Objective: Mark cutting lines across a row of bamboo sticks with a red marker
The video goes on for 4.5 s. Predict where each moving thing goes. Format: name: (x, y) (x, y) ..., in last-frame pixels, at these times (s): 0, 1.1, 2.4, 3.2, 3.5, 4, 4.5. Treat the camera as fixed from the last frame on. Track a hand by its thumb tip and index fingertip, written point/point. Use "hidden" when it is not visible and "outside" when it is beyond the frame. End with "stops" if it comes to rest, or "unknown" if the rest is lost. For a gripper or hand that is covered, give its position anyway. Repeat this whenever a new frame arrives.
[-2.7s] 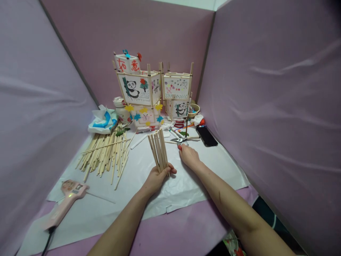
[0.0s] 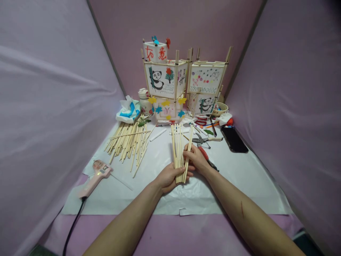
bundle of bamboo sticks: (180, 154) (185, 158) (187, 159) (186, 149) (185, 150) (182, 155) (182, 153)
left hand: (189, 168)/(189, 164) (189, 166)/(192, 169) (188, 165)/(193, 170) (191, 168)/(191, 175) (189, 170)/(191, 170) (189, 174)/(194, 176) (187, 169)/(191, 174)
right hand: (183, 153)/(184, 151) (181, 155)/(183, 155) (180, 151)/(183, 154) (176, 157)/(171, 153) (175, 153)/(171, 153) (172, 161)/(167, 160) (177, 152)/(171, 142)

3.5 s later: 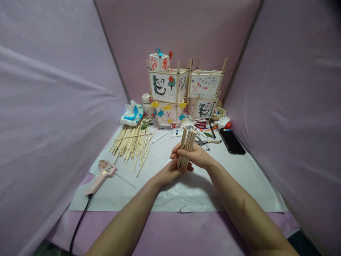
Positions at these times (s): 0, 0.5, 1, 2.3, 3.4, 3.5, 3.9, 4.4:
bundle of bamboo sticks: (185, 150) (183, 154) (183, 152) (184, 152) (181, 155) (181, 155) (183, 156) (186, 161)
left hand: (189, 168)/(191, 169) (190, 172)/(194, 174) (188, 168)/(191, 173) (192, 171)/(193, 172) (191, 171)/(192, 170) (190, 171)/(191, 169) (192, 173)/(192, 171) (195, 179)/(196, 176)
right hand: (177, 152)/(173, 152) (174, 158)/(170, 159) (179, 150)/(173, 141) (180, 149)/(175, 148) (180, 147)/(182, 150) (181, 147)/(184, 150) (179, 149)/(181, 151) (178, 147)/(175, 148)

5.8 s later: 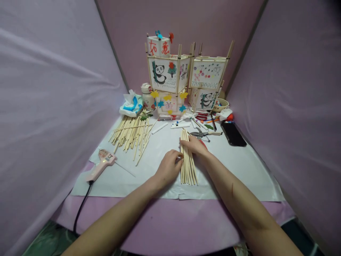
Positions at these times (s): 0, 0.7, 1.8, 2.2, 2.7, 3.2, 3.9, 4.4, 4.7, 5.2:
single bamboo stick: (133, 127) (133, 127) (133, 127) (133, 127) (133, 127) (133, 127) (133, 127) (133, 127) (133, 127) (120, 134)
single bamboo stick: hidden hidden hidden hidden (178, 157) (175, 150) (170, 162) stops
left hand: (182, 161)/(185, 159) (181, 160)/(185, 159) (180, 161)/(183, 158) (179, 159)/(182, 155) (179, 160)/(177, 158) (171, 155)/(172, 157) unknown
right hand: (180, 142)/(181, 143) (191, 152)/(189, 151) (194, 155)/(196, 157) (186, 157)/(179, 154) (186, 157)/(181, 155) stops

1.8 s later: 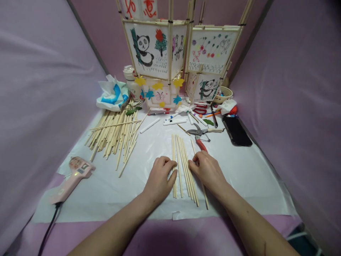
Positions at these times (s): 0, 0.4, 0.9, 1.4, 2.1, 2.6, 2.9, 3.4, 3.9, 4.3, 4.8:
bundle of bamboo sticks: (183, 167) (183, 167) (185, 170) (184, 176) stops
single bamboo stick: (116, 125) (116, 125) (116, 125) (116, 125) (116, 125) (116, 125) (116, 125) (93, 140) (91, 144) (122, 159) (178, 157)
single bamboo stick: hidden (171, 158) (165, 163) (166, 155) hidden hidden hidden hidden hidden hidden hidden
single bamboo stick: hidden hidden (171, 164) (168, 157) (162, 172) stops
left hand: (174, 170)/(178, 166) (173, 168)/(176, 162) (173, 168)/(171, 166) (163, 163)/(164, 166) unknown
right hand: (192, 160)/(194, 163) (181, 165)/(173, 162) (182, 165)/(175, 162) (181, 166)/(177, 162) (180, 168)/(177, 162) (180, 167)/(177, 162) (181, 167)/(177, 162) (181, 167)/(177, 162) (180, 167)/(177, 162) (181, 167)/(179, 153) (183, 173)/(177, 176)

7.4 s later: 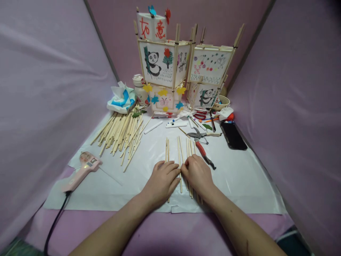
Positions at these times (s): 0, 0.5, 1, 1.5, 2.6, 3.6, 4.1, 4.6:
single bamboo stick: (180, 165) (177, 176) (173, 186) (170, 181) (171, 177) hidden hidden hidden
left hand: (178, 178)/(182, 174) (169, 161)/(171, 157) (165, 158)/(168, 164) (163, 158)/(167, 162) (172, 168)/(171, 174) (109, 130)/(106, 129) unknown
right hand: (186, 163)/(186, 167) (179, 176)/(180, 180) (167, 184)/(172, 188) (167, 184)/(173, 187) (167, 181)/(173, 186) (171, 176)/(172, 182) (172, 178)/(172, 184) (171, 181)/(171, 186)

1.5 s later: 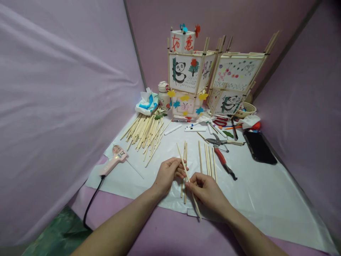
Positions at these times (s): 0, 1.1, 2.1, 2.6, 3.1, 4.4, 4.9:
single bamboo stick: hidden hidden hidden hidden (125, 127) (206, 176) (211, 168)
left hand: (184, 158)/(186, 163) (191, 169)/(189, 174) (135, 128)/(132, 127) unknown
right hand: (185, 184)/(191, 188) (186, 180)/(191, 187) (190, 176)/(189, 183) (190, 179)/(189, 185) (189, 181)/(188, 187) (212, 158)/(211, 158) (213, 158)/(210, 153)

